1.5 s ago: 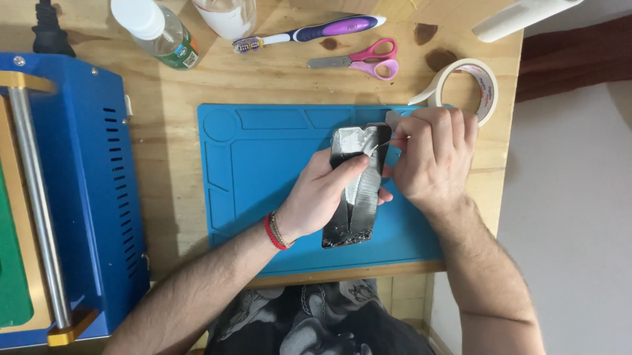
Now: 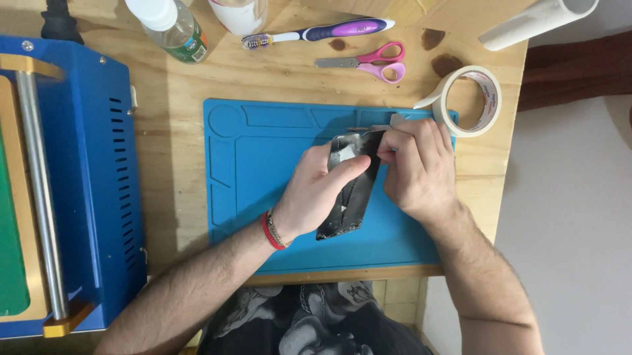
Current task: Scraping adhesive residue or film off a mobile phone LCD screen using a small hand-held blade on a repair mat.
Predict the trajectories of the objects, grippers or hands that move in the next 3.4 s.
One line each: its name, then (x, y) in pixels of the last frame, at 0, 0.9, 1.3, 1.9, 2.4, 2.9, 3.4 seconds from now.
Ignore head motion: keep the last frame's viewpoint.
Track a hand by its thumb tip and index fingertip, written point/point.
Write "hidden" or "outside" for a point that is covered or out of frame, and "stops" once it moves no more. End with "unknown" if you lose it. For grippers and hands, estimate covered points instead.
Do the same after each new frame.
cracked black phone LCD screen: (351, 185) (353, 194) (350, 197) (350, 199) (349, 203) (345, 216) (348, 201)
small thin blade: (380, 157) (369, 153) (370, 151) (374, 151) (379, 152) (478, 122) (410, 143)
left hand: (359, 157)/(368, 171) (360, 140)/(365, 165) (359, 140)/(357, 170) (363, 141)/(352, 173) (370, 148)/(360, 175) (373, 166)/(373, 191) (364, 149)/(380, 168)
right hand: (394, 132)/(382, 147) (384, 135)/(377, 152) (383, 132)/(380, 149) (382, 133)/(385, 146) (382, 137)/(389, 146) (470, 111)/(460, 120) (422, 137)/(418, 138)

